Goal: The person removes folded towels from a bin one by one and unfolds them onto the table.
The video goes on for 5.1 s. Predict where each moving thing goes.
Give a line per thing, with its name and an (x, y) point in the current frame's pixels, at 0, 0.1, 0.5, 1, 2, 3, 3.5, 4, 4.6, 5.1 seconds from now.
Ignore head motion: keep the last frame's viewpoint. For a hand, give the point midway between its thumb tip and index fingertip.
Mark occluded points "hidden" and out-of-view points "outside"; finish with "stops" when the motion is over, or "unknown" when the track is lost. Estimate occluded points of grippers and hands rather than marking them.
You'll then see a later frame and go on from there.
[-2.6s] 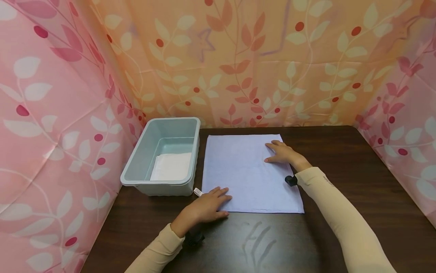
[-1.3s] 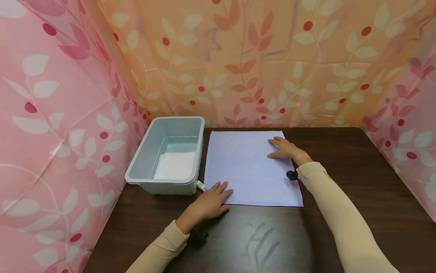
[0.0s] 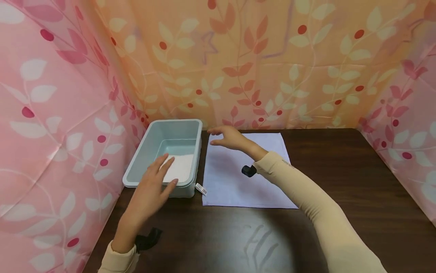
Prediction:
left hand: (174, 171) (163, 169) (142, 172) stops
right hand: (208, 137) (200, 135) (175, 132) (164, 135) (164, 147) (161, 149) (158, 147) (157, 149) (156, 148) (158, 158)

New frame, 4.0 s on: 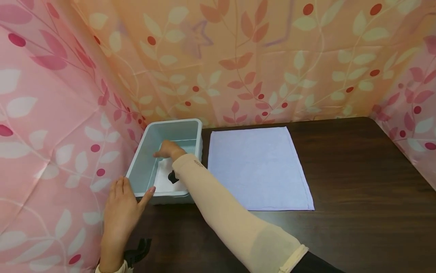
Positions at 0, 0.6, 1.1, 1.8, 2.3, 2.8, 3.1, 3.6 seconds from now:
white towel: (166, 177) (166, 177) (166, 177) (163, 177) (164, 175) (163, 168) (156, 161) hidden
right hand: (155, 153) (154, 153) (157, 163) (158, 158) (151, 152) (145, 143) (141, 132) unknown

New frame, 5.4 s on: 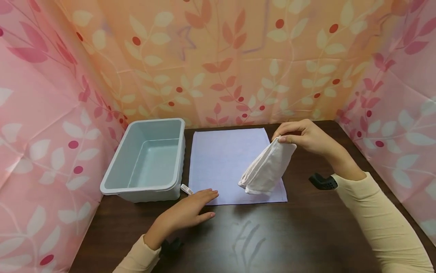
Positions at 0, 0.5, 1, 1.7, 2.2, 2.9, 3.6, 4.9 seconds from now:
white towel: (268, 167) (259, 170) (255, 168) (258, 163) (258, 163) (258, 163) (257, 164) (277, 173)
right hand: (275, 141) (250, 144) (240, 142) (236, 167) (237, 180) (238, 178) (244, 170) (318, 177)

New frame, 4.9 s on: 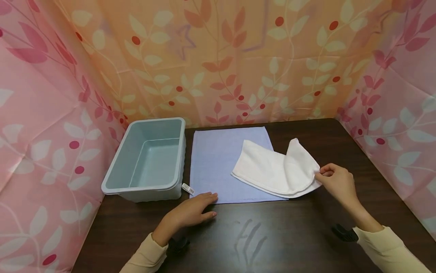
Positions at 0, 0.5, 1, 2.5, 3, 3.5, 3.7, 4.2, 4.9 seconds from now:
white towel: (277, 171) (285, 175) (285, 174) (285, 174) (286, 173) (286, 172) (286, 171) (282, 174) (279, 173)
right hand: (319, 175) (331, 203) (313, 192) (235, 173) (235, 171) (237, 168) (238, 165) (244, 155) (254, 140)

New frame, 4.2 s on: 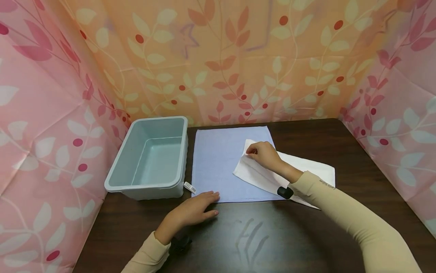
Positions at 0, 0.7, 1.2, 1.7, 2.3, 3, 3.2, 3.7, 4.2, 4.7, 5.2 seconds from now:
right hand: (246, 155) (256, 140) (260, 132) (263, 129) (263, 134) (269, 134) (278, 140) (307, 158) (315, 173) (319, 167) (323, 149)

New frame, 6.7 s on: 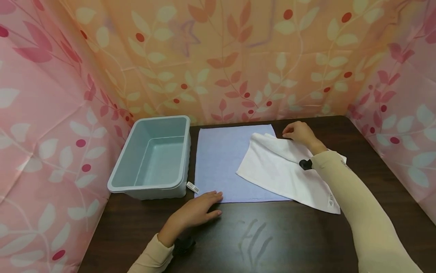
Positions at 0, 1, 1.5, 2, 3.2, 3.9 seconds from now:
right hand: (284, 135) (277, 128) (283, 131) (308, 144) (320, 156) (319, 156)

